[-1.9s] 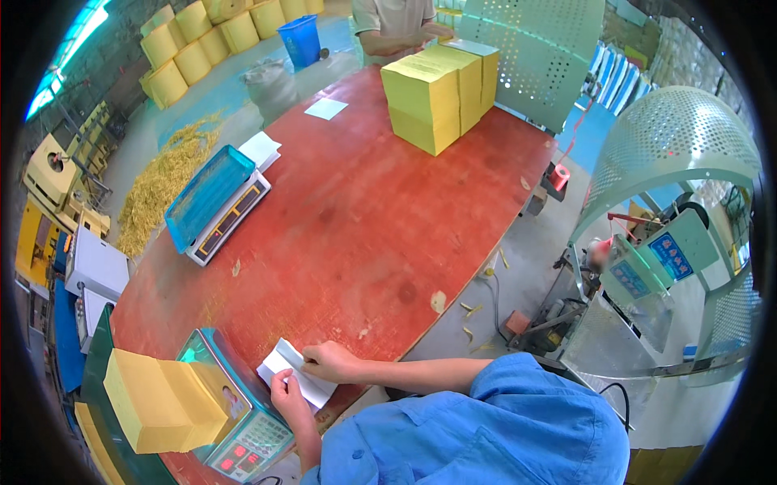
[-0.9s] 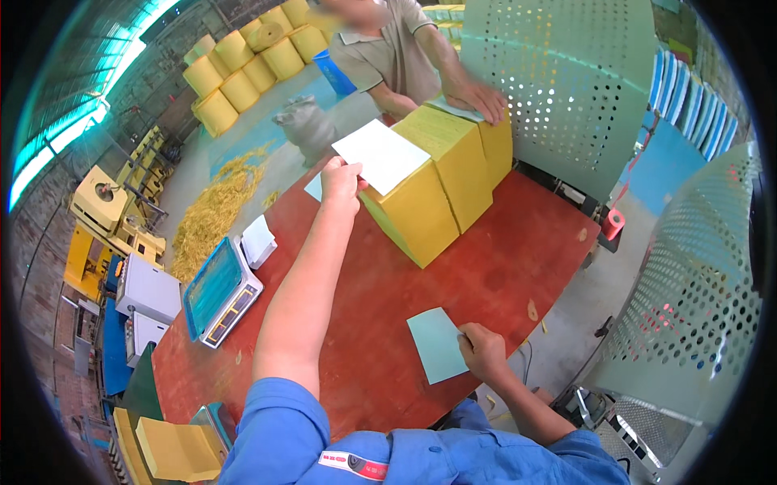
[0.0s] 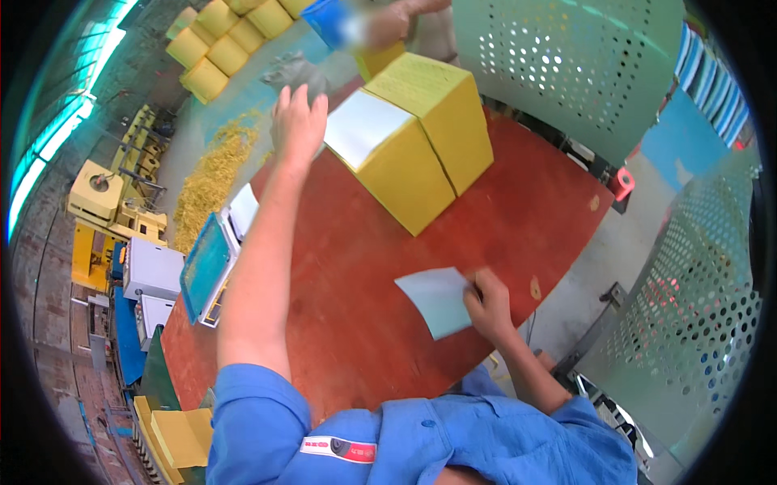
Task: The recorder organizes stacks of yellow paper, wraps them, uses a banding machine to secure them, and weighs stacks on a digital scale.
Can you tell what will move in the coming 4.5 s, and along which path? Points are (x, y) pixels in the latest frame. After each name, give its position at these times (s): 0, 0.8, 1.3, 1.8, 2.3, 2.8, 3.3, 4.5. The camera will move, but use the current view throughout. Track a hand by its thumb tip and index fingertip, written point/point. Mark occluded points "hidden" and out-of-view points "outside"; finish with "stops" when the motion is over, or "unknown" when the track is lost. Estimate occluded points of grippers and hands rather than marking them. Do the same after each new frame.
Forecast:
yellow paper stack: (396, 170) (393, 384) (390, 428) outside (585, 484) (586, 467) (590, 477) (591, 480)
white paper sheet: (362, 126) (351, 405) (331, 399) (556, 474) hidden hidden hidden hidden
white paper sheet: (437, 301) (475, 423) (432, 474) outside outside outside outside outside
left hand: (327, 101)/(306, 84) (365, 372)/(376, 330) (326, 415)/(342, 368) (558, 477)/(570, 452) outside/(574, 472) (550, 448)/(562, 439) (566, 451)/(575, 439) (567, 455)/(573, 443)
right hand: (470, 291)/(467, 284) (461, 404)/(459, 406) (439, 467)/(440, 465) outside outside outside outside outside

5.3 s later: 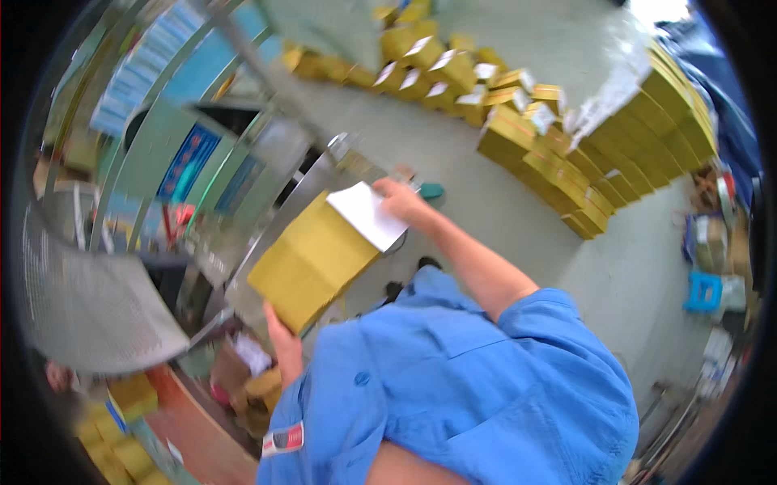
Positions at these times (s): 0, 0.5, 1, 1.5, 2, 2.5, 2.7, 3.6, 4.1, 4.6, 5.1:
white paper sheet: (368, 215) (378, 216) (372, 218) (361, 216) (349, 214) (338, 211) (347, 214) (330, 213) hidden hidden hidden
left hand: (268, 305)/(281, 292) (276, 301)/(286, 289) (277, 300)/(286, 289) (276, 300)/(286, 289) (271, 302)/(285, 288) (289, 319)/(271, 302) (261, 303)/(277, 291) (293, 272)/(291, 259) (257, 292)/(274, 273) stops
right hand: (389, 203)/(376, 186) (385, 210)/(369, 201) (365, 210)/(360, 212) (365, 217)/(359, 215) (365, 213)/(359, 211) (350, 226)/(347, 218) (357, 223)/(351, 220) (344, 227)/(341, 226) (353, 214)/(346, 216) stops

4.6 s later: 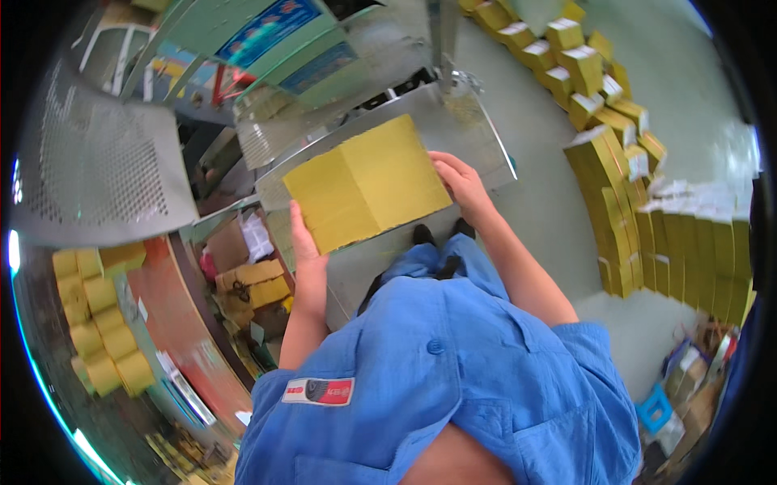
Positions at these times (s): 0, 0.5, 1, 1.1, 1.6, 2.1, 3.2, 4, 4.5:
yellow paper stack: (367, 183) (371, 186) (373, 190) (373, 188) (375, 187) (373, 186) (360, 106) (368, 98) (363, 103)
left hand: (293, 201)/(317, 187) (300, 203)/(323, 189) (306, 207)/(331, 191) (307, 206)/(332, 191) (308, 204)/(334, 191) (305, 203)/(333, 189) (308, 129)/(321, 117) (317, 121)/(329, 114) (315, 109)/(330, 101)
right hand: (438, 166)/(428, 160) (439, 161)/(430, 156) (443, 162)/(430, 154) (442, 162)/(429, 153) (443, 163)/(430, 154) (437, 162)/(425, 153) (425, 78)/(412, 74) (426, 71)/(415, 68) (408, 78)/(400, 67)

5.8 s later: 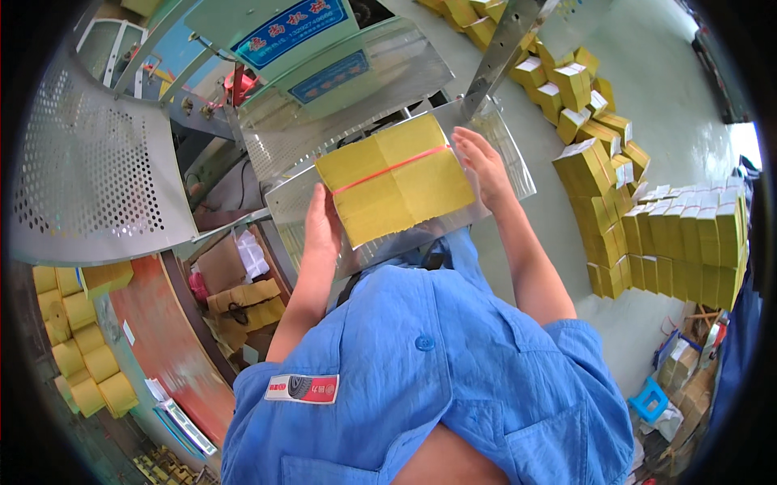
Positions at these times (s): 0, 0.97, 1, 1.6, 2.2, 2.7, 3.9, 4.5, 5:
yellow paper stack: (395, 179) (384, 186) (385, 186) (376, 195) (373, 209) (345, 234) (501, 250) (613, 311) (630, 283)
white paper sheet: hidden (425, 142) (428, 142) (424, 170) (398, 202) (362, 229) (546, 222) hidden hidden
left hand: (319, 188)/(336, 180) (307, 197)/(324, 188) (304, 197)/(320, 187) (289, 194)/(313, 191) (314, 188)/(333, 195) (291, 222)/(309, 227) (468, 222)/(468, 220) (623, 274)/(612, 284) (636, 268)/(627, 256)
right hand: (463, 145)/(454, 140) (439, 145)/(430, 139) (442, 147)/(432, 138) (520, 151)/(515, 139) (484, 171)/(482, 159) (464, 163)/(462, 153) (555, 253)/(549, 230) (621, 330)/(617, 319) (637, 297)/(632, 291)

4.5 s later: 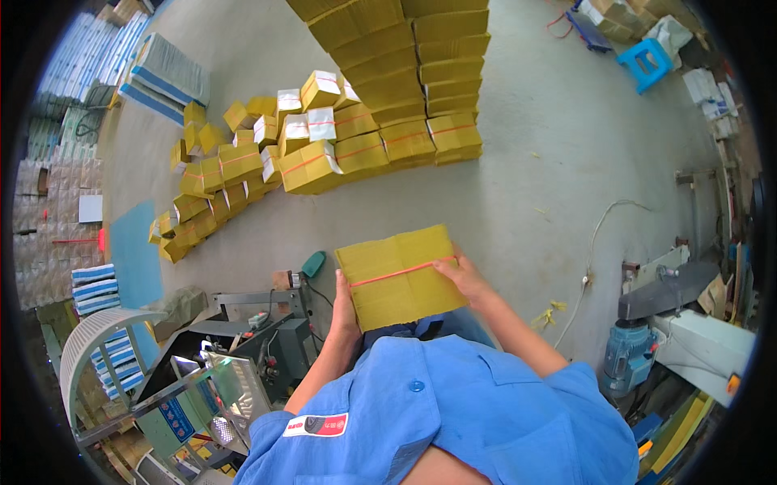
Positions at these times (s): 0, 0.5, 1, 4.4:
yellow paper stack: (399, 276) (402, 197) (382, 158) hidden
left hand: (337, 272)/(366, 267) (375, 195)/(371, 190) (361, 157)/(358, 160) unknown
right hand: (435, 263)/(435, 244) (428, 182)/(430, 175) (398, 145)/(403, 142) (471, 291)/(468, 290)

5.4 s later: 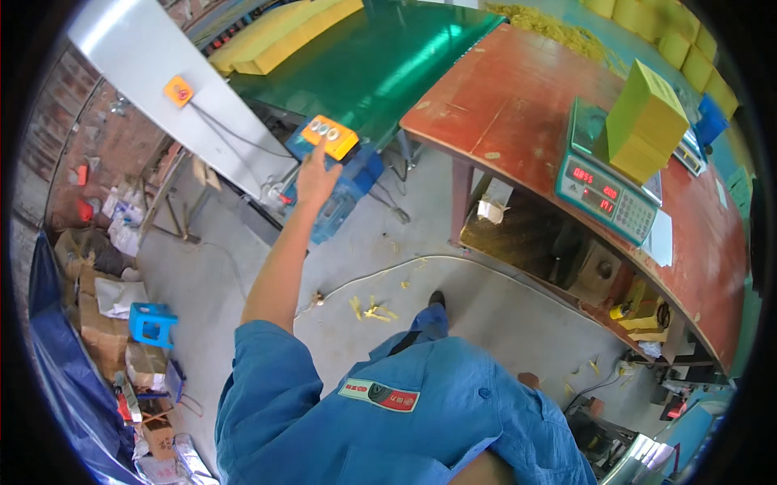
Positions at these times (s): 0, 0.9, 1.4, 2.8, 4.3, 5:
left hand: (338, 170)/(319, 145) (318, 161)/(320, 149) (321, 170)/(317, 151) (322, 166)/(315, 148) (330, 169)/(322, 152) (330, 169)/(325, 150)
right hand: (506, 380)/(507, 383) (458, 250)/(454, 248) (434, 208)/(427, 204) (326, 159)/(320, 143) (336, 158)/(327, 140) (337, 157)/(328, 140)

